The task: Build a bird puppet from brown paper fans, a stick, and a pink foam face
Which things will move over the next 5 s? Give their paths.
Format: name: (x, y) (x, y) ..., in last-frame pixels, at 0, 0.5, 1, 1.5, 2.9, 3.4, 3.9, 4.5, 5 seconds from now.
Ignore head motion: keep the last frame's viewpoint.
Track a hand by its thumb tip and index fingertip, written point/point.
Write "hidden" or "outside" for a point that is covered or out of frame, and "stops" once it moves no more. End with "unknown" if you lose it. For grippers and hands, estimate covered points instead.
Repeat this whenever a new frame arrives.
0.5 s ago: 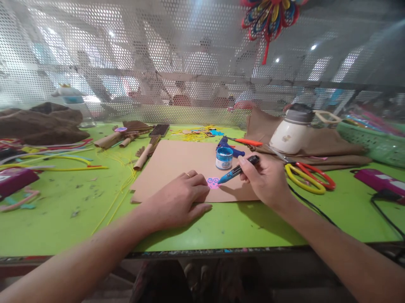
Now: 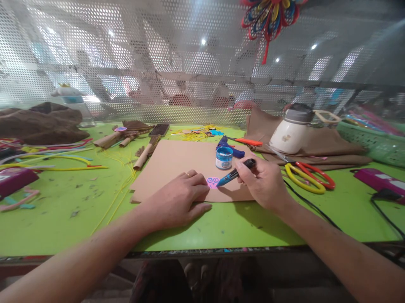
black marker with blue-painted tip: (235, 173) (237, 171) (235, 174) (236, 173) (242, 166) (246, 133) (232, 146) (253, 129) (236, 168)
left hand: (211, 207)/(211, 202) (211, 206)/(211, 202) (211, 206)/(211, 201) (211, 206)/(211, 201) (211, 207)/(209, 203) (209, 207)/(202, 205) (210, 208)/(201, 206) (210, 208)/(204, 205) (210, 206)/(210, 201)
right hand: (237, 165)/(239, 176) (239, 164)/(239, 173) (238, 166)/(238, 177) (238, 167)/(238, 178) (246, 156)/(244, 167) (252, 119)/(251, 134) (228, 138)/(235, 148) (255, 116)/(256, 131) (239, 156)/(238, 167)

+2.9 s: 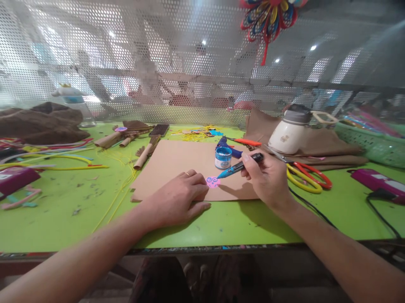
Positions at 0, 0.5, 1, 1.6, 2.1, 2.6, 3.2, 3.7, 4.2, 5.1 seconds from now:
black marker with blue-painted tip: (240, 166) (244, 134) (231, 146) (251, 129) (234, 167) (232, 170) stops
right hand: (244, 156)/(243, 167) (250, 120)/(249, 134) (227, 138)/(234, 148) (253, 117)/(254, 132) (238, 156)/(236, 167) (235, 159)/(235, 171) (233, 160)/(234, 173) stops

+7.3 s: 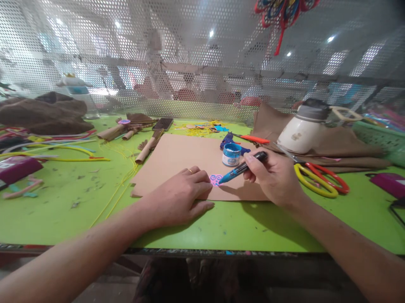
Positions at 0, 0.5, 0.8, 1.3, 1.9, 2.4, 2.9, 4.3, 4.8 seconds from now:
black marker with blue-painted tip: (242, 167) (254, 160) (247, 165) (241, 168) (237, 171) (238, 171) (237, 172) (238, 170) (243, 167)
right hand: (246, 157)/(245, 167) (262, 146)/(257, 158) (254, 150)/(253, 164) (247, 156)/(244, 166) (240, 162)/(238, 169) (241, 161)/(241, 169) (240, 162)/(240, 172) (242, 159)/(241, 170) (248, 156)/(247, 167)

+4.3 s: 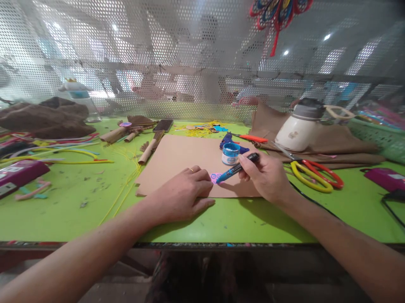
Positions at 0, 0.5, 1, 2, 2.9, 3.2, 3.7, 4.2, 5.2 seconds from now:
black marker with blue-painted tip: (237, 168) (241, 165) (245, 164) (234, 168) (236, 168) (234, 169) (235, 169) (234, 169) (256, 155)
right hand: (240, 158)/(240, 168) (245, 154)/(245, 165) (249, 151)/(250, 164) (237, 160)/(236, 168) (239, 159)/(238, 167) (237, 161)/(237, 169) (238, 161)/(237, 168) (238, 161)/(237, 169) (265, 143)/(261, 153)

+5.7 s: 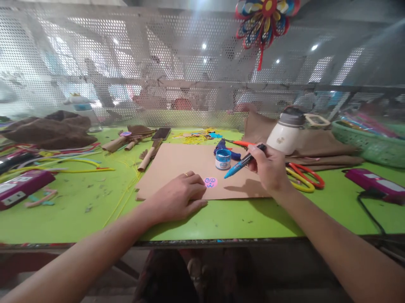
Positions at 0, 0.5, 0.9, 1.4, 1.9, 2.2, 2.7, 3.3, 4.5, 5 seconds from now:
black marker with blue-painted tip: (244, 162) (242, 164) (247, 150) (233, 141) (228, 148) stops
left hand: (206, 202)/(204, 202) (206, 202)/(206, 200) (205, 203)/(202, 202) (205, 204)/(198, 204) (205, 204)/(199, 203) (205, 204)/(199, 203) (206, 204)/(200, 203) (203, 191)/(203, 189) (202, 188)/(206, 184) (203, 187)/(203, 181)
right hand: (250, 147)/(250, 159) (246, 148)/(248, 163) (257, 137)/(254, 149) (234, 129)/(239, 140) (225, 141)/(232, 150) (229, 143)/(238, 155) (216, 175)/(219, 176) (212, 187)/(207, 176) (212, 189)/(202, 172) (217, 180)/(212, 177)

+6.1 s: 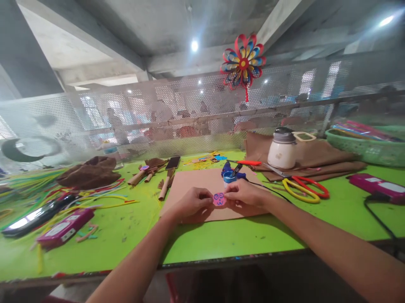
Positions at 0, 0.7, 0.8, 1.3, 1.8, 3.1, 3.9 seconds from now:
stick with brown paper fans: (166, 184) (166, 184) (166, 184) (166, 184) (167, 185) (163, 168) (192, 145)
left hand: (212, 202)/(213, 206) (210, 195)/(211, 197) (199, 185)/(200, 187) unknown
right hand: (225, 198)/(227, 201) (223, 194)/(228, 198) (223, 197)/(228, 200) (225, 199)/(229, 203) (227, 199)/(230, 203) (228, 203)/(229, 209) (225, 183)/(231, 192)

